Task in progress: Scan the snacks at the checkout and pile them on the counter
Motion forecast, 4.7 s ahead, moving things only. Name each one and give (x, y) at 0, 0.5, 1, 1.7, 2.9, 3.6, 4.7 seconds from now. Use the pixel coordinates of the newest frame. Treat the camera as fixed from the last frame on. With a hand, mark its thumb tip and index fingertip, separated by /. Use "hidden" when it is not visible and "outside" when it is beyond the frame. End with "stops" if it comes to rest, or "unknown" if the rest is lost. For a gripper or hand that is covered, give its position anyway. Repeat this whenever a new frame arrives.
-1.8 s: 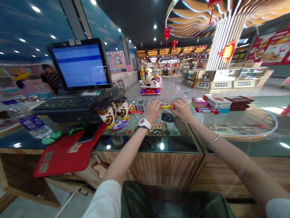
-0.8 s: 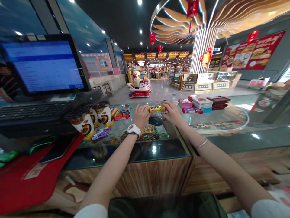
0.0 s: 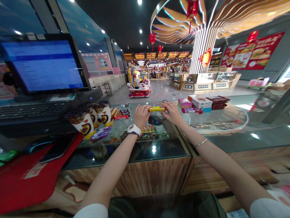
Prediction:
yellow candy stick: (157, 109) (157, 109) (158, 110) (157, 110) (153, 109) (150, 109) (146, 111)
black handheld barcode scanner: (156, 120) (156, 120) (156, 120) (156, 120) (157, 119) (163, 113) (161, 113)
left hand: (150, 112)/(151, 107) (151, 112)/(152, 106) (151, 113)/(152, 108) (151, 114)/(153, 109) (147, 113)/(147, 109) (145, 113)/(146, 109) (140, 115)/(141, 111)
right hand: (163, 111)/(160, 105) (163, 111)/(160, 107) (162, 112)/(159, 107) (162, 111)/(159, 107) (166, 123)/(157, 116) (167, 118)/(163, 113) (164, 118)/(164, 114)

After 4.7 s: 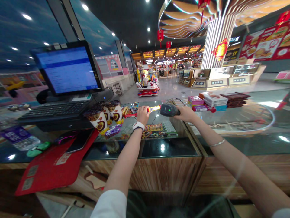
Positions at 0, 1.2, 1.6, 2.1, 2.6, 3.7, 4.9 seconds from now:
yellow candy stick: (154, 108) (155, 107) (156, 107) (164, 106) (190, 103) (202, 105) (203, 107)
black handheld barcode scanner: (169, 110) (167, 117) stops
left hand: (149, 112)/(150, 109) (150, 111)/(151, 108) (150, 111)/(151, 107) (158, 109)/(158, 104) (180, 106)/(182, 103) (198, 114)/(199, 110) (198, 115)/(199, 109)
right hand: (173, 116)/(173, 111) (173, 121)/(167, 116) (175, 121)/(165, 116) (176, 115)/(169, 104) (201, 118)/(195, 103) (207, 116)/(204, 109) (209, 115)/(206, 109)

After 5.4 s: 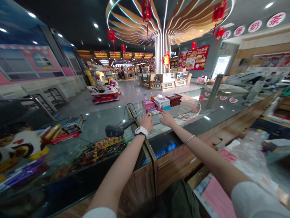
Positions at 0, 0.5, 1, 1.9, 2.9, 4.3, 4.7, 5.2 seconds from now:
red candy stick: (65, 137) (65, 137) (65, 137) hidden (74, 143) (102, 128) (116, 120) (114, 120)
left hand: (152, 120)/(152, 116) (152, 121)/(152, 115) (144, 122)/(145, 114) (73, 142)/(74, 131) (69, 153)/(71, 141) (96, 137)/(97, 127) (109, 124)/(110, 119) (109, 125)/(109, 119)
right hand: (161, 119)/(158, 113) (161, 119)/(159, 112) (152, 119)/(148, 111) (89, 145)/(78, 136) (81, 147)/(73, 140) (109, 129)/(105, 128) (122, 121)/(116, 119) (120, 121)/(116, 118)

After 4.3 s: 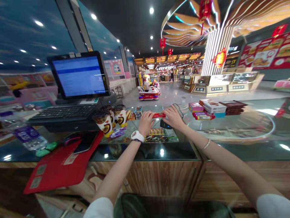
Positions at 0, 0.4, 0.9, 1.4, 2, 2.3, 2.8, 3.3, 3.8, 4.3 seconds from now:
red candy stick: (158, 115) (169, 111) (168, 111) (168, 113) (168, 113) (168, 113) (165, 111) (163, 112) (161, 111) (158, 113)
black handheld barcode scanner: (166, 124) (166, 124) (166, 124) (166, 124) (166, 124) (166, 124) (166, 124) (168, 123) (170, 119) (173, 115)
left hand: (154, 120)/(156, 114) (164, 113)/(165, 110) (164, 114)/(164, 109) (163, 115)/(163, 111) (162, 116)/(163, 111) (162, 116)/(162, 111) (159, 114)/(159, 111) (158, 115)/(158, 111) (156, 114)/(156, 111) (154, 116)/(154, 113)
right hand: (164, 117)/(161, 115) (173, 113)/(169, 110) (172, 113)/(169, 109) (172, 114)/(170, 111) (173, 114)/(171, 110) (173, 114)/(170, 111) (181, 118)/(176, 113) (176, 125)/(169, 120) (174, 124)/(170, 119) (176, 120)/(175, 116)

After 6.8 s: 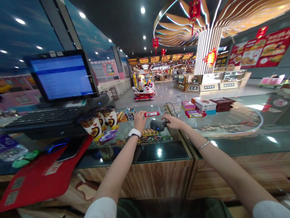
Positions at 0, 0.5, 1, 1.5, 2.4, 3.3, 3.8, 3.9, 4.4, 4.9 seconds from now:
red candy stick: (152, 114) (160, 111) (184, 108) (196, 108) (192, 108) (192, 109) (193, 112) stops
left hand: (147, 117)/(148, 113) (154, 114)/(154, 109) (176, 114)/(177, 107) (190, 114)/(190, 109) (188, 112)/(188, 109) (188, 115)/(188, 110) (187, 116)/(189, 108) (187, 116)/(189, 107) (165, 122)/(166, 112) (133, 137)/(132, 127)
right hand: (168, 124)/(160, 121) (173, 119)/(165, 112) (193, 123)/(185, 114) (202, 118)/(196, 110) (196, 113)/(193, 108) (194, 115)/(193, 108) (193, 115)/(192, 107) (191, 115)/(191, 107) (173, 121)/(171, 109) (137, 136)/(133, 123)

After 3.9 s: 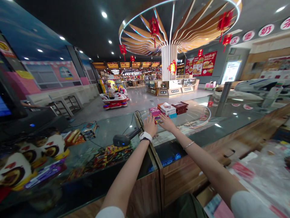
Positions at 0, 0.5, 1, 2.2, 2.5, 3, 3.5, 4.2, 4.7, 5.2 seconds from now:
purple candy stick: (46, 171) (46, 171) (46, 171) (46, 171) (49, 184) (51, 183) (78, 158) (123, 127) stops
left hand: (155, 125)/(155, 116) (132, 137)/(131, 126) (90, 167)/(90, 153) (43, 200)/(42, 186) (40, 202)/(46, 191) (40, 199)/(47, 189) (71, 168)/(76, 161) (117, 133)/(120, 128) (119, 133)/(120, 130) (118, 131)/(118, 130)
right hand: (159, 124)/(158, 115) (140, 135)/(137, 122) (95, 165)/(88, 149) (64, 184)/(57, 174) (67, 180)/(58, 177) (67, 175)/(60, 176) (90, 153)/(85, 152) (129, 127)/(126, 124) (130, 129)/(127, 127) (133, 129)/(128, 124)

